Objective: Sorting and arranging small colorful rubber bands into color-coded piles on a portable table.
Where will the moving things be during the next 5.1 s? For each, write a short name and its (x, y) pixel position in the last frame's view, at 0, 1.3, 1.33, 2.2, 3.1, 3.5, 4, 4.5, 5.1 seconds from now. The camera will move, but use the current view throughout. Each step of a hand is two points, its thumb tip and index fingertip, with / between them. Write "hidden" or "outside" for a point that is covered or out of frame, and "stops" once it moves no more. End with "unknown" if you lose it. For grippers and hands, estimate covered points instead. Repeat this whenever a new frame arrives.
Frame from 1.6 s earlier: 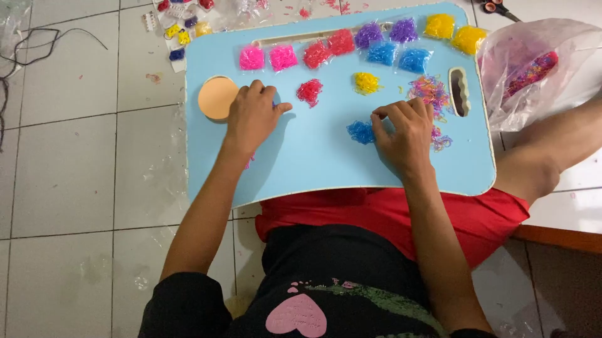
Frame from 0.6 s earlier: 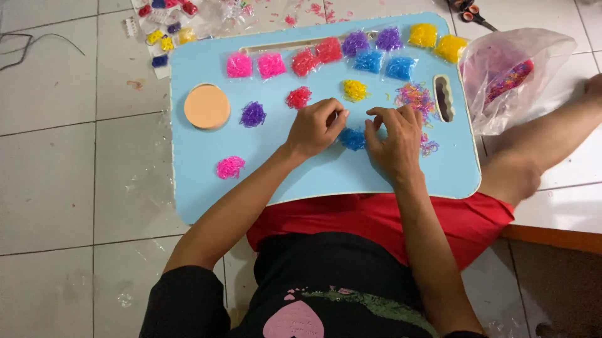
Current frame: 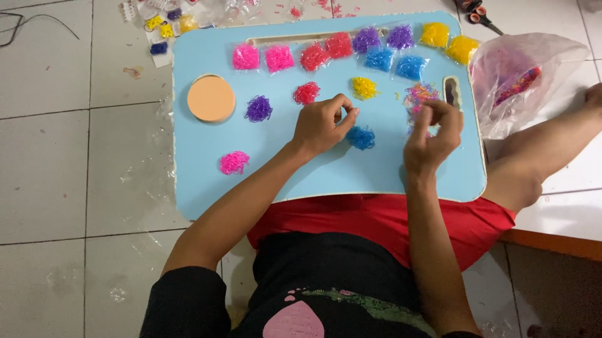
left hand: (355, 110)/(350, 114) (352, 113)/(346, 117) (352, 113)/(346, 117) (351, 114)/(346, 116) (353, 116)/(348, 116) (365, 124)/(368, 116) (365, 122)/(367, 121) (366, 123)/(365, 123) (368, 125)/(362, 126)
right hand: (427, 105)/(422, 103) (436, 122)/(439, 117) (435, 122)/(438, 117) (439, 124)/(439, 120) (437, 121)/(438, 118) (378, 121)/(377, 123) (373, 122)/(376, 118) (376, 122)/(373, 121) (377, 124)/(373, 126)

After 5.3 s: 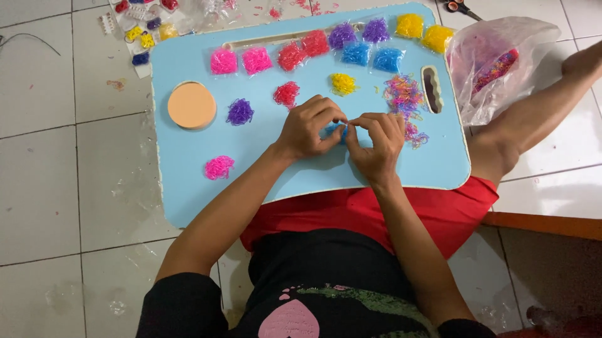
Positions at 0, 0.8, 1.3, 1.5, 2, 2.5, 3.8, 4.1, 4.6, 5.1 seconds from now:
left hand: (348, 124)/(342, 123) (277, 81)/(276, 84) (295, 107)/(298, 83) (298, 109)/(301, 86) (292, 105)/(300, 96) (291, 103)/(295, 91) (292, 103)/(298, 96) (283, 95)/(292, 82) (303, 106)/(301, 82) (291, 96)/(293, 92)
right hand: (355, 120)/(352, 123) (350, 125)/(353, 126) (353, 120)/(349, 120) (351, 121)/(349, 121) (350, 123)/(348, 123) (351, 122)/(348, 121) (348, 124)/(347, 123) (350, 123)/(348, 123) (348, 123)/(347, 121) (423, 36)/(397, 83)

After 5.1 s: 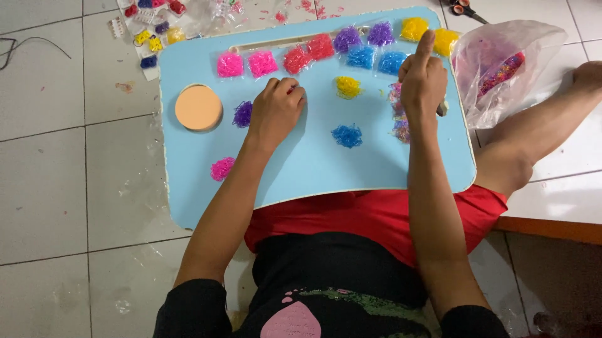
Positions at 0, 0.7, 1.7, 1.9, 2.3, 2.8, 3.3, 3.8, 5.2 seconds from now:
yellow rubber band: (381, 93) (381, 93) (376, 86) (349, 82) hidden hidden hidden hidden hidden
left hand: (298, 98)/(299, 94) (305, 96)/(304, 95) (315, 95)/(319, 93) (299, 87)/(299, 84) (301, 92)/(302, 87) (290, 84)/(289, 70) (355, 149)/(368, 115) (359, 153)/(375, 132) (352, 143)/(357, 130)
right hand: (430, 40)/(403, 87) (421, 97)/(422, 97) (375, 86)/(380, 83) (351, 80)/(353, 79) (360, 80)/(354, 73) (335, 92)/(330, 81) (419, 91)/(420, 80) (432, 98)/(432, 90) (403, 126)/(400, 118)

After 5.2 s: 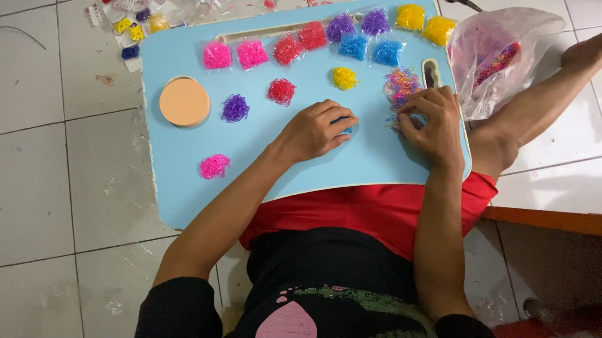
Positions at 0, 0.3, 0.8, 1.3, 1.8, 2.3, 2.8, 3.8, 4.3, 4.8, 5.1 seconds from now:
blue rubber band: hidden hidden hidden hidden hidden (383, 103) (348, 113) hidden hidden hidden hidden
left hand: (348, 135)/(353, 121) (349, 134)/(352, 120) (348, 135)/(354, 120) (348, 135)/(353, 120) (348, 134)/(353, 119) (348, 131)/(353, 115) (347, 115)/(344, 113) (350, 133)/(361, 112) (349, 137)/(365, 111) (348, 140)/(360, 128) (349, 141)/(359, 128)
right hand: (401, 117)/(398, 109) (405, 115)/(403, 107) (413, 104)/(410, 99) (399, 119)/(396, 112) (410, 112)/(401, 105) (385, 103)/(384, 101) (351, 110)/(351, 110) (428, 93)/(419, 90) (442, 99)/(434, 92) (402, 97)/(401, 94) (409, 91)/(403, 90)

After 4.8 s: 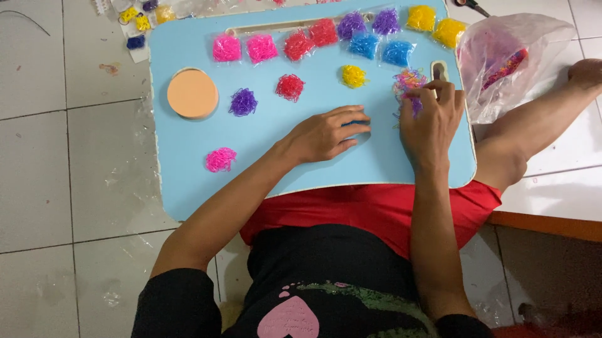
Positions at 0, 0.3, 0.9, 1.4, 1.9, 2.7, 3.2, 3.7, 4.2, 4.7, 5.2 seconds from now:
pink rubber band: hidden hidden hidden (364, 115) (360, 118) (262, 81) (214, 152) hidden hidden hidden hidden
left hand: (355, 140)/(367, 129) (356, 140)/(366, 128) (355, 142)/(366, 126) (360, 121)/(360, 107) (360, 118)/(355, 116) (258, 83)/(258, 83) (209, 152)/(209, 154) (215, 150)/(223, 146) (239, 166)/(193, 138) (245, 155)/(242, 142) (237, 148)/(237, 146)
right hand: (410, 99)/(408, 95) (417, 93)/(412, 91) (416, 94)/(419, 89) (368, 110)/(373, 108) (364, 114)/(367, 110) (364, 120)/(367, 116) stops

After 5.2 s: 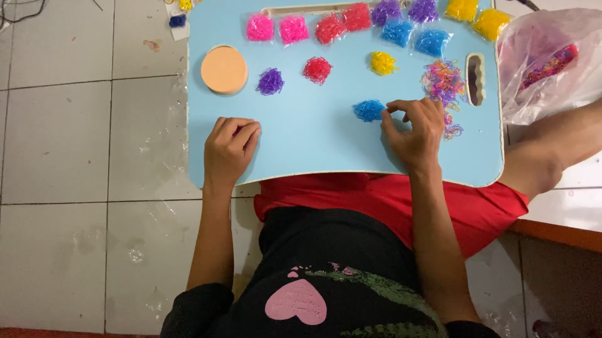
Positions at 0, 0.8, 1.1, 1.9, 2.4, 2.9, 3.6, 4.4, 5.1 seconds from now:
purple rubber band: hidden hidden hidden hidden (409, 104) (383, 105) (270, 73) (268, 67) (268, 67)
left hand: (258, 127)/(258, 126) (368, 82)/(367, 88) (367, 79)/(366, 87) (368, 87)/(369, 90) (368, 88)/(371, 89) (380, 104)/(380, 102) (264, 75)/(266, 73) (381, 120)/(384, 88) (382, 117)/(382, 95)
right hand: (389, 105)/(388, 105) (394, 101)/(392, 101) (464, 100)/(460, 95) (414, 103)/(413, 106) (415, 101)/(417, 106) (384, 104)/(386, 103) (382, 115)/(387, 104) (467, 121)/(471, 118) (455, 121)/(457, 112)

